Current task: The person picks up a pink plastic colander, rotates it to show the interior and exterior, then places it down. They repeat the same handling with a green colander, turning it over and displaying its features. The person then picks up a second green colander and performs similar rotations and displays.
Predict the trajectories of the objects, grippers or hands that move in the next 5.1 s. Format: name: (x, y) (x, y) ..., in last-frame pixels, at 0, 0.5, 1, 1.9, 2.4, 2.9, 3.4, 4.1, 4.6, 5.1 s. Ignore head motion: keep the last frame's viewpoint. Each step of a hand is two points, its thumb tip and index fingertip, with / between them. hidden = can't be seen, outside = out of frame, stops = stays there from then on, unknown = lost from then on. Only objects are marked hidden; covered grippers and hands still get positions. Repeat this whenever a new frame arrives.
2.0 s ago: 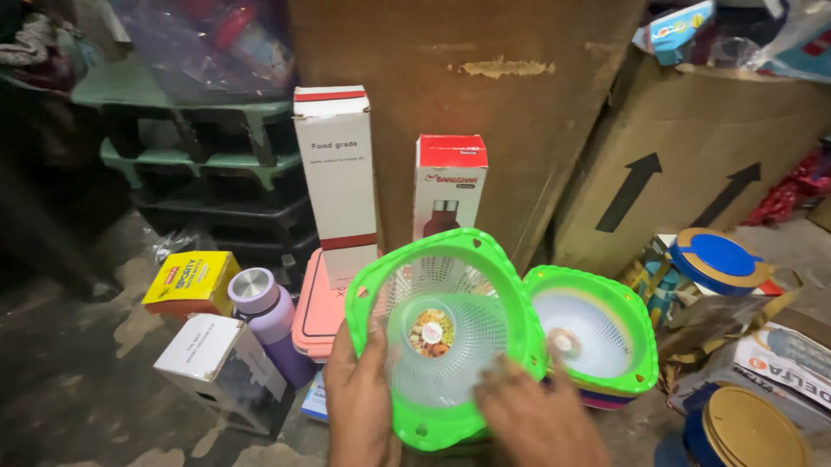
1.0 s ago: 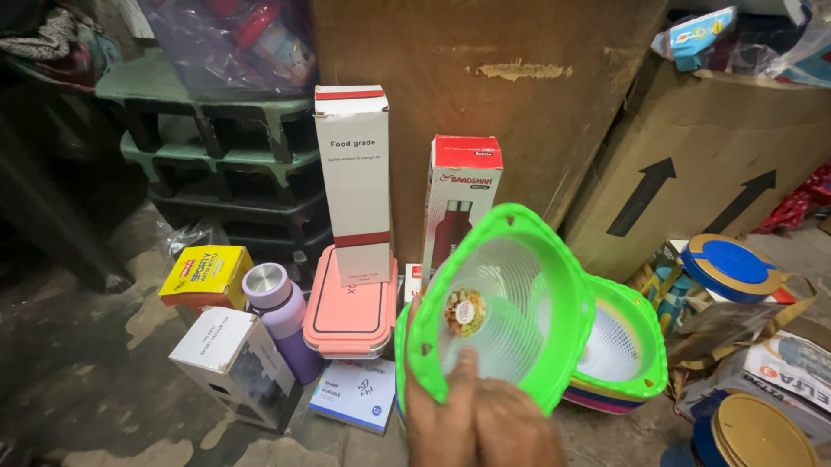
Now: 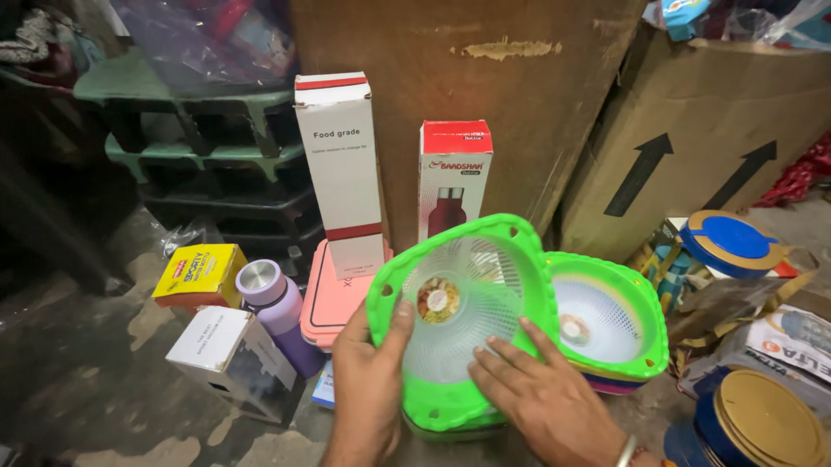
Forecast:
green-rimmed translucent colander: (462, 322) (478, 323) (468, 306) (455, 308) (486, 308) (454, 319) (450, 316) (497, 309) (433, 324) (485, 304)
left hand: (408, 306)/(409, 284) (423, 340)/(406, 308) (459, 356)/(398, 292) (392, 323)/(386, 289) (430, 343)/(418, 315) (392, 327)/(389, 299) (389, 321)/(394, 294) (467, 356)/(423, 296) (372, 314)/(374, 292) (461, 357)/(410, 298)
right hand: (507, 402)/(477, 363) (463, 428)/(446, 389) (494, 405)/(469, 368) (490, 413)/(475, 369) (458, 413)/(447, 382) (469, 414)/(454, 382) (496, 406)/(492, 383) (478, 412)/(464, 376) (476, 430)/(464, 377) (480, 398)/(469, 374)

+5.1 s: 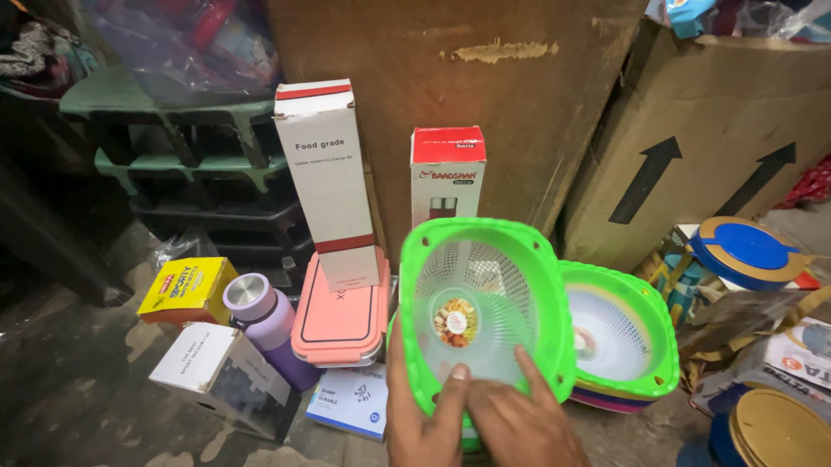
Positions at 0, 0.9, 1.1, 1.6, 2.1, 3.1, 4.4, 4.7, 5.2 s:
green-rimmed translucent colander: (486, 315) (458, 339) (477, 327) (449, 332) (481, 318) (456, 326) (434, 318) (435, 333) (450, 371)
left hand: (459, 372)/(406, 310) (406, 353)/(391, 304) (441, 378)/(397, 310) (378, 340)/(381, 315) (437, 360)/(401, 313) (398, 350)/(383, 308) (379, 342)/(369, 304) (377, 352)/(364, 316) (376, 327)/(377, 323)
right hand: (481, 413)/(469, 388) (514, 406)/(495, 371) (501, 408)/(483, 379) (494, 421)/(477, 385) (482, 419)/(462, 392) (516, 404)/(496, 377) (490, 431)/(483, 391) (471, 438)/(456, 410) (545, 394)/(518, 372)

